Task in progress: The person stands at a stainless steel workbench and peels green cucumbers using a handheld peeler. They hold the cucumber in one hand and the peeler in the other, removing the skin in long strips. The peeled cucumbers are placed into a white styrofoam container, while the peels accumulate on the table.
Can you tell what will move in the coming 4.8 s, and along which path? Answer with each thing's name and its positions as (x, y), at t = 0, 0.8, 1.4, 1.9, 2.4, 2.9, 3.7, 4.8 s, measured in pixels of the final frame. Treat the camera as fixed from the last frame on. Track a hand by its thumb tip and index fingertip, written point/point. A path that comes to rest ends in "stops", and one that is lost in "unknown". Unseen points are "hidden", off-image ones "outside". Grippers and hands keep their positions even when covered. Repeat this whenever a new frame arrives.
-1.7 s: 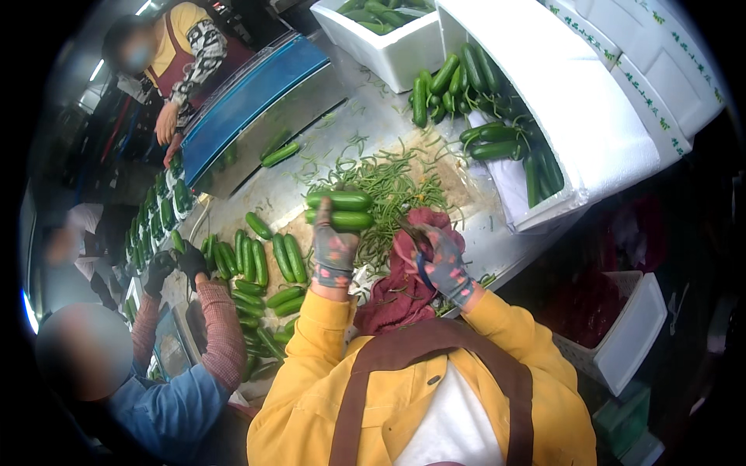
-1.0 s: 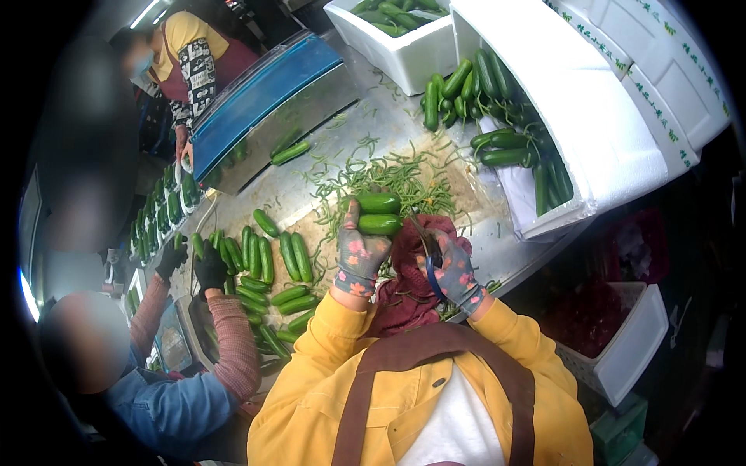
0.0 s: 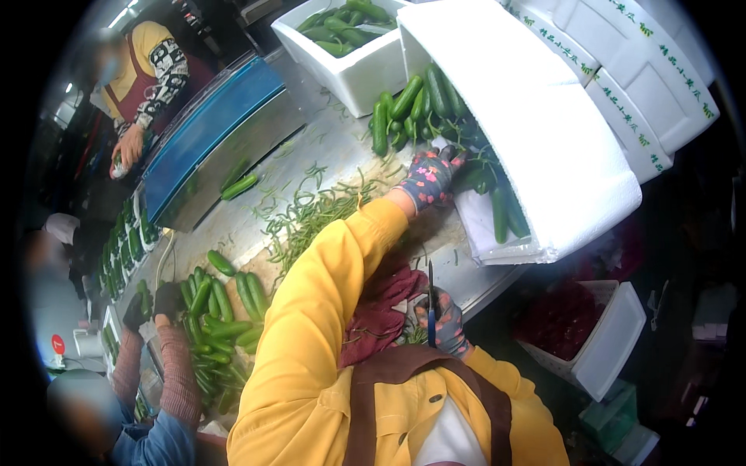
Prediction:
blue-handled scissors: (431, 305) (420, 253) (403, 254) (381, 282) (395, 288) (382, 298) (372, 314) (379, 310)
dark red cloth: (379, 312) (370, 315) (369, 330) (371, 344) (369, 322) (363, 337) stops
handful of green cucumbers: (470, 172) (343, 275) (362, 289) (373, 311) (340, 313) (355, 294) (352, 299) (348, 296)
left hand: (449, 194)/(464, 157) (327, 301)/(347, 256) (353, 323)/(358, 274) (365, 335)/(364, 286) (348, 339)/(330, 294) (360, 323)/(348, 271) (357, 319)/(346, 276) (358, 318)/(343, 275)
right hand: (441, 295)/(421, 292) (434, 243)/(404, 239) (409, 242)/(399, 242) (380, 293)/(381, 269) (393, 297)/(395, 278) (373, 300)/(371, 273) (366, 308)/(363, 285) (376, 316)/(369, 291)

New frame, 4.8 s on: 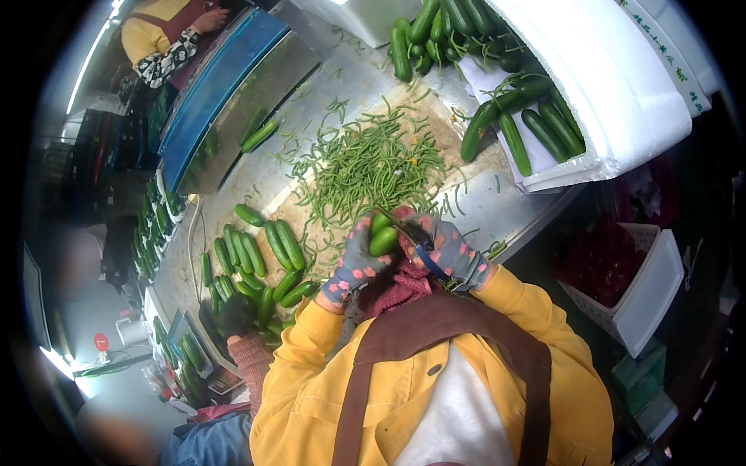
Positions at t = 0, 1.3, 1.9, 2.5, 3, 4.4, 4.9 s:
blue-handled scissors: (415, 246) (436, 225) (436, 240) (418, 222) (411, 224) (436, 225) (404, 256)
dark red cloth: (399, 283) (407, 267) (415, 258) (414, 269) (418, 273) (405, 265) (395, 289)
handful of green cucumbers: (381, 234) (334, 202) hidden hidden hidden hidden hidden
single green cucumber: hidden (384, 246) (400, 242) (401, 244) (405, 252) (357, 212) (384, 226)
left hand: (394, 257)/(374, 212) (295, 203)/(325, 188) (401, 257)/(394, 232) (405, 254)/(399, 235) (408, 262)/(404, 241) (338, 219)/(339, 202) (376, 227)/(381, 218)
right hand: (413, 253)/(404, 225) (430, 225)/(433, 205) (426, 237)/(424, 212) (415, 228)/(412, 211) (413, 227)/(410, 206) (430, 224)/(425, 217) (401, 253)/(389, 233)

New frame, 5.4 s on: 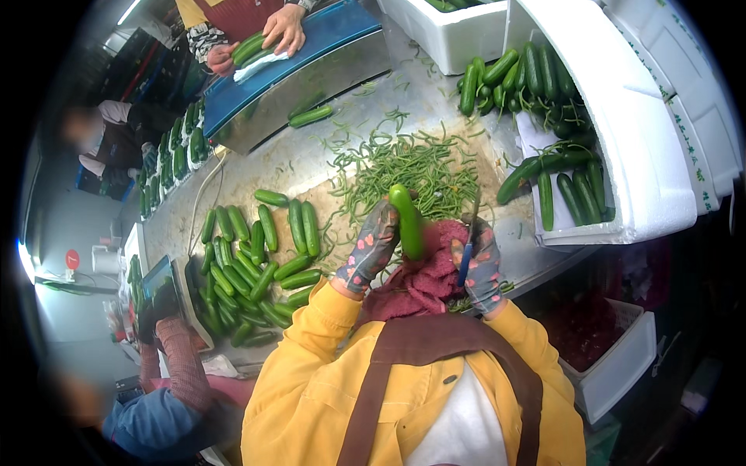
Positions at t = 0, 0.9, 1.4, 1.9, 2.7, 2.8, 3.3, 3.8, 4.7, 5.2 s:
blue-handled scissors: (470, 239) (463, 261) (488, 256) (465, 215) (453, 254) (465, 259) (487, 275) (483, 277) (463, 261) (486, 272)
dark red cloth: (420, 280) (433, 270) (433, 270) (426, 270) (433, 277) stops
curved dark green cucumber: (516, 179) (516, 179) (476, 170) (410, 229) (454, 7) outside hidden hidden hidden hidden
pair of green cucumbers: hidden hidden hidden hidden hidden hidden (545, 182) (513, 164) (433, 134) hidden
left hand: (393, 212)/(408, 197) (386, 196)/(386, 174) (459, 188)/(464, 178) (389, 242)/(396, 230) (423, 23)/(425, 9) (459, 17)/(454, 2) (533, 199)/(540, 191) (506, 176)/(513, 154) (439, 117)/(445, 120) (535, 191)/(551, 176)
right hand: (479, 233)/(456, 240) (470, 248)/(454, 245) (505, 252)/(471, 244) (464, 230)/(473, 203) (453, 251)/(457, 231) (472, 252)/(465, 239) (503, 265)/(477, 268) (491, 278)/(478, 255) (465, 270)/(472, 243) (504, 265)/(475, 262)

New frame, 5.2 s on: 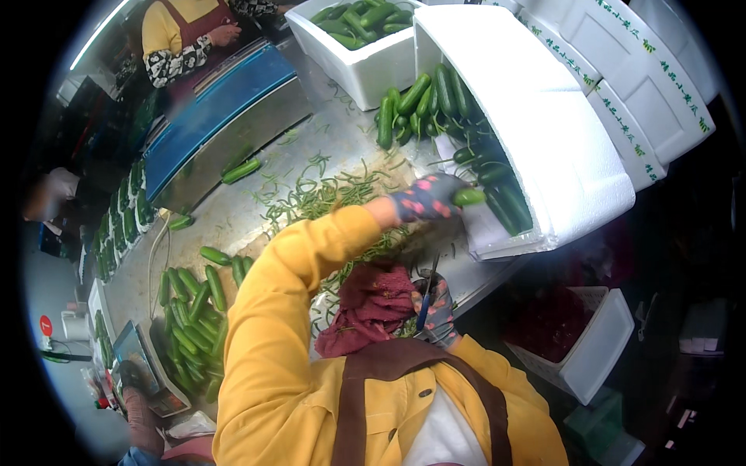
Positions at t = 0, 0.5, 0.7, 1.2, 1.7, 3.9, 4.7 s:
blue-handled scissors: (428, 295) (421, 301) (409, 312) (414, 281) (409, 264) (415, 297) (409, 290)
pair of green cucumbers with stems: (469, 198) (505, 220) (466, 189) (359, 277) (333, 267) hidden hidden
bunch of green cucumbers: hidden hidden hidden hidden hidden (484, 164) (358, 228)
left hand: (459, 210)/(473, 191) (493, 214)/(500, 207) (453, 198)/(465, 182) (354, 295)/(360, 261) (332, 257)/(344, 243) (467, 183)/(468, 156) (315, 258)/(323, 225)
right hand: (444, 284)/(414, 287) (438, 283)/(415, 296) (403, 309)/(406, 284) (400, 287)/(399, 266) (425, 260)/(402, 257) (421, 295)/(408, 289) (403, 291)/(405, 280)

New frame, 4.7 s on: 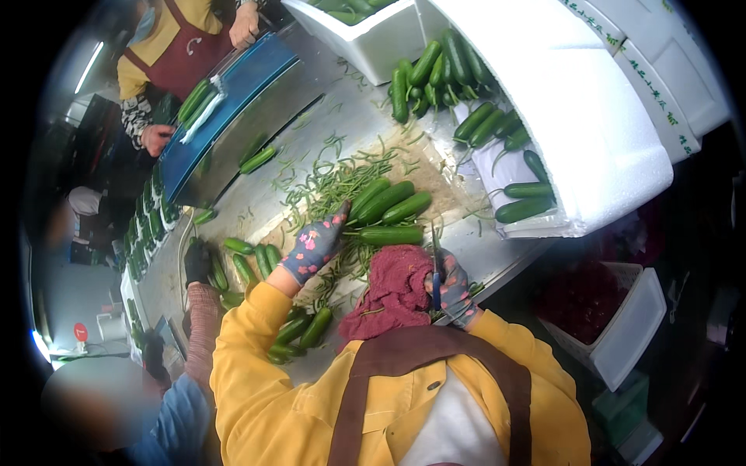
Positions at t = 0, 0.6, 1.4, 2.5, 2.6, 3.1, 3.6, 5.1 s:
blue-handled scissors: (437, 270) (436, 271) (436, 269) (438, 271) (438, 270) (436, 271) (413, 288) (403, 275)
dark red cloth: (390, 294) (390, 294) (390, 294) (390, 294) (390, 294) (390, 294) (390, 294) (382, 318)
bunch of green cucumbers: (384, 207) (394, 198) (390, 200) (339, 17) outside hidden hidden hidden
two green cucumbers: hidden hidden hidden (395, 203) (395, 203) (395, 196) (422, 189) (381, 275)
left hand: (340, 240)/(347, 206) (388, 206)/(378, 171) (382, 247)/(391, 222) (337, 56)/(347, 34) outside (377, 208)/(365, 194) (421, 206)/(419, 185) (368, 275)/(375, 262)
right hand: (431, 272)/(434, 260) (440, 271)/(433, 266) (430, 269)/(433, 265) (434, 268)/(432, 270) (434, 267)/(432, 271) (436, 267)/(431, 275) (412, 289)/(414, 261) (410, 290)/(388, 258)

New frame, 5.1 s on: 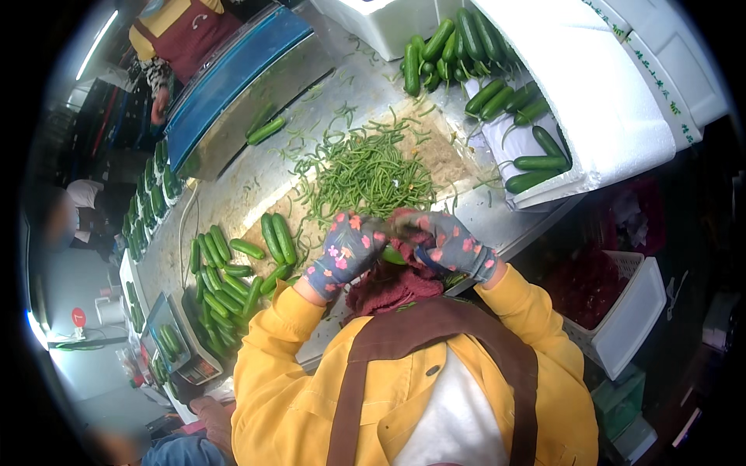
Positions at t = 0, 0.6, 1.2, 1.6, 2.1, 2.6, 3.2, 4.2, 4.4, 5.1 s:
blue-handled scissors: (416, 239) (440, 223) (437, 234) (427, 222) (441, 226) (451, 215) (449, 212) (455, 243) stops
dark red cloth: (394, 283) (399, 264) (400, 272) (395, 279) (400, 258) (400, 258) (400, 258) (400, 258) hidden hidden
two green cucumbers: (389, 246) (373, 231) (384, 239) (395, 243) (377, 183) (351, 52) (376, 178) hidden hidden hidden
left hand: (376, 244)/(384, 231) (363, 230)/(367, 215) (379, 251)/(380, 220) (387, 257)/(390, 227) (382, 187)/(385, 178) (324, 29)/(355, 36) (392, 188)/(383, 158) (489, 38)/(457, 17) (500, 40)/(466, 16) (493, 55)/(468, 20)
right hand: (424, 252)/(400, 222) (431, 236)/(423, 204) (420, 243)/(426, 204) (412, 227)/(422, 197) (437, 233)/(437, 212) (441, 228)/(456, 200) (456, 198)/(431, 205) (459, 230)/(439, 235) (451, 233)/(431, 237) (457, 237)/(433, 236)

